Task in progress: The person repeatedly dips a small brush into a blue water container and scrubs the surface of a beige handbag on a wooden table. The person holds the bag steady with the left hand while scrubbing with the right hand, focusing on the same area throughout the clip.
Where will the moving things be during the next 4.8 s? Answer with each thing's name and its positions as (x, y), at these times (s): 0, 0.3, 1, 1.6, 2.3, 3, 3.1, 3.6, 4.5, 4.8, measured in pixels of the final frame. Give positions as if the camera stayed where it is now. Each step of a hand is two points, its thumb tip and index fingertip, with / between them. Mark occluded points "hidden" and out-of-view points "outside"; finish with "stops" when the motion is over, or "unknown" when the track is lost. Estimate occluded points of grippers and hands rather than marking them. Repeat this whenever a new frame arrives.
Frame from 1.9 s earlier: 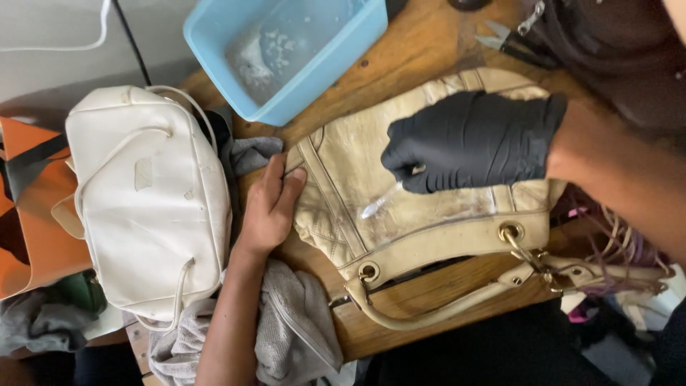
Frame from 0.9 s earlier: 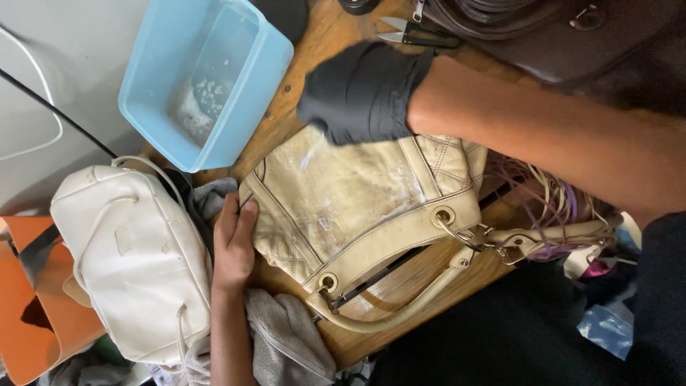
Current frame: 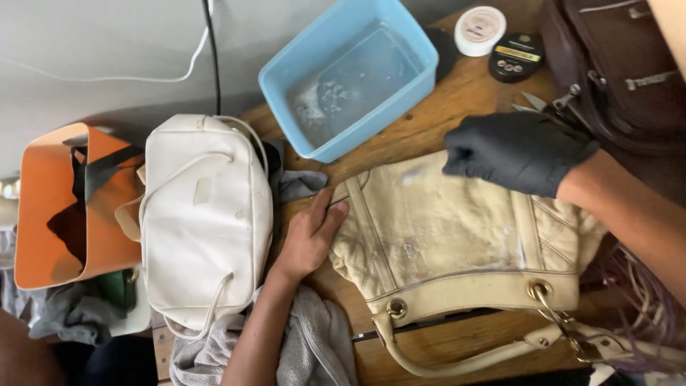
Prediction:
small clear toothbrush with white bristles: (427, 173) (407, 175) (440, 200) (488, 154) (383, 98) (325, 96) (382, 135) (580, 186) (589, 258) (585, 235)
left hand: (343, 206)/(333, 216) (341, 214)/(337, 216) (344, 214)/(343, 201) (345, 214)/(346, 205) (353, 220)/(340, 221) (344, 224)/(337, 200) (349, 225)/(342, 202) (355, 221)/(340, 236) (362, 230)/(346, 205) (364, 229)/(348, 207)
right hand: (445, 173)/(459, 171) (429, 184)/(434, 173) (460, 201)/(477, 193) (507, 151)/(533, 144) (412, 104)/(423, 111) (343, 92)/(354, 88) (403, 132)/(411, 118) (609, 193)/(615, 207) (625, 256)/(645, 270) (627, 250)/(648, 258)

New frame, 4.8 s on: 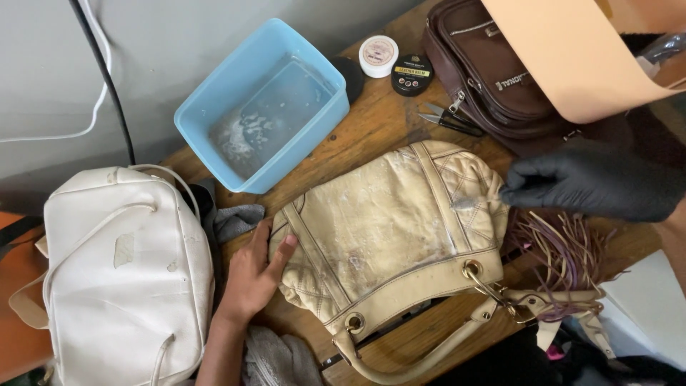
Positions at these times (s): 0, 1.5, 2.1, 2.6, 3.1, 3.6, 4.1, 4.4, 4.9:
small clear toothbrush with white bristles: (480, 200) (428, 148) (432, 163) (434, 164) (424, 151) (450, 155) (461, 184) (453, 160) (450, 157)
left hand: (292, 237)/(278, 222) (284, 236)/(274, 248) (282, 228)/(274, 212) (281, 233)/(273, 218) (281, 231)/(273, 218) (280, 230)/(274, 231) (281, 225)/(275, 218) (284, 225)/(278, 212) (283, 228)/(277, 217)
right hand: (511, 205)/(528, 208) (441, 145)/(470, 142) (455, 159)/(449, 163) (457, 157)/(456, 164) (444, 148)/(442, 150) (525, 142)/(521, 147) (548, 148)/(545, 154) (473, 155)/(469, 160) (469, 158)/(463, 160)

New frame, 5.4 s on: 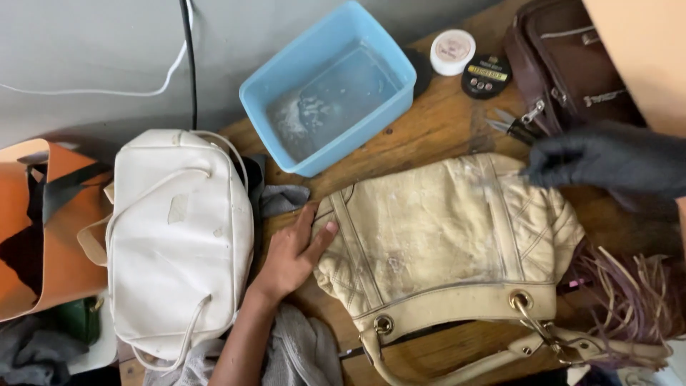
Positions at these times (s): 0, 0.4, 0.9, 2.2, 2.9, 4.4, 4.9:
small clear toothbrush with white bristles: (504, 178) (478, 165) (488, 158) (493, 206) (519, 167) (301, 121) (375, 183)
left hand: (333, 226)/(326, 218) (337, 219)/(330, 207) (334, 215)/(324, 197) (338, 221)/(325, 227) (342, 219)/(335, 205) (351, 240)/(330, 239) (330, 240)/(330, 238)
right hand: (538, 183)/(529, 189) (501, 171)/(505, 170) (509, 167)/(520, 165) (514, 207)/(530, 204) (539, 170)/(551, 180) (308, 111)/(321, 110) (409, 182)/(407, 175)

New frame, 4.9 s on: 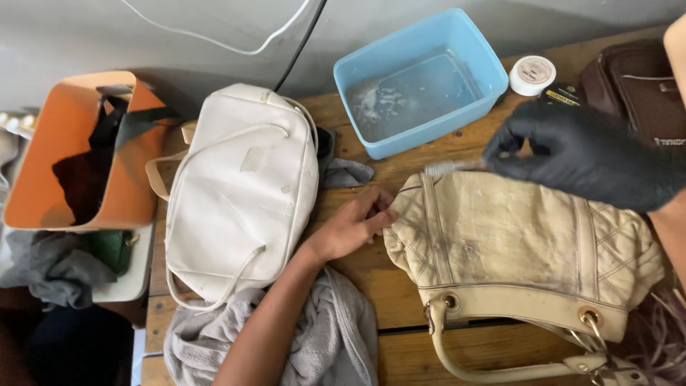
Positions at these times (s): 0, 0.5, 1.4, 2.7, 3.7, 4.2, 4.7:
small clear toothbrush with white bristles: (461, 166) (440, 228) (438, 271) (459, 260) (431, 216) (428, 209) (436, 191)
right hand: (499, 170)/(495, 164) (466, 231)/(459, 227) (462, 264)/(481, 265) (478, 257)/(507, 255) (453, 226)/(456, 228) (453, 222)/(442, 207) (457, 210)/(461, 208)

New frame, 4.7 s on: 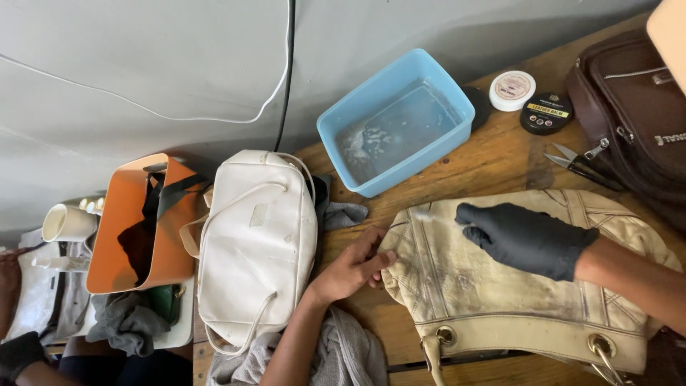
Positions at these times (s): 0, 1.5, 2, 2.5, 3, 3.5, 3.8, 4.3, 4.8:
small clear toothbrush with white bristles: (439, 218) (459, 250) (443, 241) (358, 153) (436, 222) (424, 264) (423, 262) (418, 259) (406, 269)
left hand: (394, 254)/(392, 253) (394, 253)/(396, 245) (392, 255)/(392, 251) (388, 259)/(390, 245) (373, 249)/(380, 246) (373, 244)/(378, 246) (372, 242)/(382, 231) stops
right hand: (463, 235)/(469, 232) (481, 242)/(481, 244) (472, 236)/(469, 237) (367, 146)/(375, 139) (473, 220)/(461, 217) (450, 262)/(440, 258) (446, 257)/(444, 256) (446, 259)/(440, 251) (439, 270)/(424, 254)

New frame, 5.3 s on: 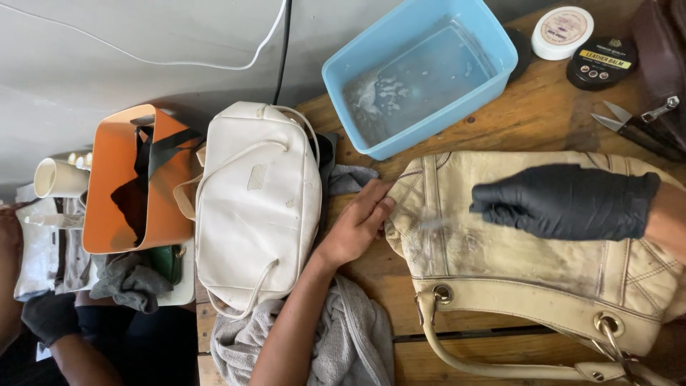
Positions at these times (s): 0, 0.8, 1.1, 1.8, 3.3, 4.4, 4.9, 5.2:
small clear toothbrush with white bristles: (452, 219) (470, 255) (462, 218) (480, 251) (443, 206) (484, 204) (483, 251) (488, 238)
right hand: (484, 221)/(468, 199) (497, 250)/(506, 256) (489, 208)/(488, 214) (502, 239)/(516, 244) (470, 206)/(480, 212) (507, 200)/(530, 204) (505, 237)/(526, 245) (508, 224)/(531, 235)

